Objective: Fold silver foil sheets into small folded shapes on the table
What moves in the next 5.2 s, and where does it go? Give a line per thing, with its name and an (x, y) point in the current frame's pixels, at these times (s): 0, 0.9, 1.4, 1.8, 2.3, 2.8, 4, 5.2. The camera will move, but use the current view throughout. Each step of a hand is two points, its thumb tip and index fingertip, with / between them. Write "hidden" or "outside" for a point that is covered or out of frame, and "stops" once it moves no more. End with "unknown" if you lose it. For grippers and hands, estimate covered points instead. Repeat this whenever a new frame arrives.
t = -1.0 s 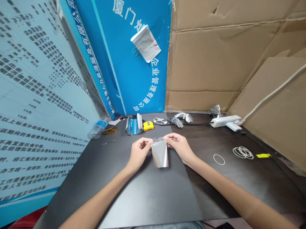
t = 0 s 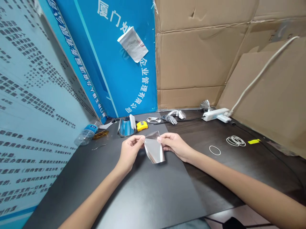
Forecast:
silver foil sheet: (154, 148) (157, 147) (157, 153) (152, 132) (167, 150) (168, 150) (164, 155) (162, 155)
left hand: (146, 137)/(146, 139) (140, 145)/(147, 135) (142, 146)/(150, 145) (150, 143)/(152, 148) (163, 158)/(158, 168) (164, 157)/(158, 169) (153, 144)/(153, 145) (153, 143)/(152, 144)

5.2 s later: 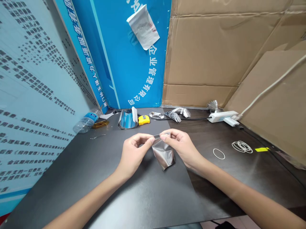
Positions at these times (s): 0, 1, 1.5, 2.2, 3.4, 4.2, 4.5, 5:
silver foil sheet: (164, 153) (165, 152) (163, 149) (159, 156) (154, 153) (156, 156) stops
left hand: (155, 139)/(153, 139) (154, 135)/(151, 137) (152, 136)/(150, 137) (151, 142)/(150, 144) (149, 161)/(153, 150) (154, 167)/(152, 150) (153, 167)/(151, 148) (153, 168)/(151, 147)
right hand: (161, 136)/(161, 137) (166, 131)/(169, 132) (166, 132)/(164, 132) (161, 140)/(161, 142) (152, 170)/(152, 171) (173, 174)/(164, 173) stops

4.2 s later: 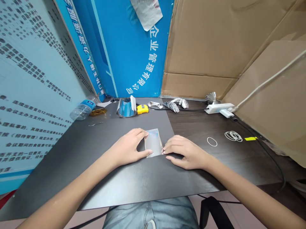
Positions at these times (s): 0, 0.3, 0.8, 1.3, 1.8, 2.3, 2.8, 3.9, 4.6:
left hand: (151, 152)/(150, 137) (151, 152)/(149, 135) (150, 153)/(149, 134) (152, 147)/(149, 138) (158, 146)/(152, 134) stops
right hand: (169, 158)/(161, 157) (169, 158)/(161, 157) (171, 158)/(163, 158) (173, 160)/(166, 160) (172, 152)/(165, 151) (170, 146)/(165, 142) (169, 142)/(162, 135) (165, 132)/(160, 130) (161, 129)/(156, 125)

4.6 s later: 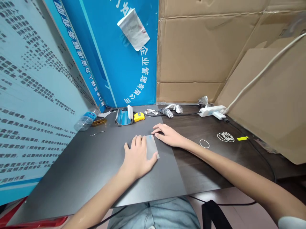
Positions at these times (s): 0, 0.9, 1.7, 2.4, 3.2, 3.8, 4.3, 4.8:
silver foil sheet: (151, 147) (149, 150) (149, 132) (147, 140) (149, 143) (150, 146) (152, 150) (152, 151)
left hand: (154, 152)/(146, 138) (147, 136)/(152, 136) (143, 137)/(140, 124) (142, 133)/(144, 139) (144, 134)/(153, 138) (150, 142)/(154, 140) (146, 138)/(147, 137) (147, 140)/(148, 137)
right hand: (156, 134)/(152, 131) (150, 135)/(151, 135) (155, 136)/(153, 137) (154, 134)/(152, 123) (144, 143)/(143, 138) (148, 135)/(148, 136) (149, 136)/(150, 138) (149, 136)/(150, 139)

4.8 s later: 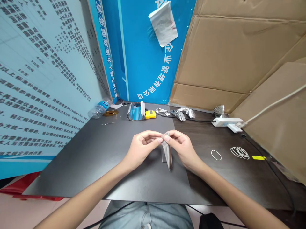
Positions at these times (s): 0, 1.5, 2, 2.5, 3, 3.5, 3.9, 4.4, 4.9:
silver foil sheet: (166, 153) (164, 153) (162, 152) (161, 148) (163, 149) (162, 148) (161, 147) (160, 145) (161, 142)
left hand: (163, 140)/(163, 137) (163, 139)/(160, 140) (160, 137)/(157, 138) (159, 135)/(156, 136) (157, 135)/(155, 135) (155, 133)/(153, 135) (155, 133)/(152, 135) (154, 133)/(151, 134) (153, 132)/(151, 132)
right hand: (165, 137)/(165, 140) (167, 136)/(168, 139) (165, 139)/(164, 140) (164, 139)/(163, 141) (162, 139)/(164, 143) (161, 141)/(164, 147) (160, 142)/(164, 148) (160, 141)/(164, 150) (160, 140)/(169, 150)

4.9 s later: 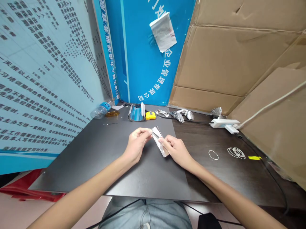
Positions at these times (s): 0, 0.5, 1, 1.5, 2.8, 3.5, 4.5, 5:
silver foil sheet: (160, 141) (160, 142) (164, 131) (163, 142) (162, 149) (162, 152) (161, 140) (163, 148)
left hand: (153, 131)/(150, 132) (153, 134)/(151, 131) (158, 138)/(162, 137) (160, 137)/(161, 136) (160, 140)/(158, 141) (161, 139)/(157, 142) (158, 138)/(159, 136) (163, 143)/(162, 136)
right hand: (159, 140)/(167, 149) (162, 138)/(169, 150) (173, 130)/(166, 139) (167, 135)/(167, 137) (166, 138)/(167, 140) (165, 136)/(167, 141) (166, 135)/(161, 136) (160, 141)/(158, 136)

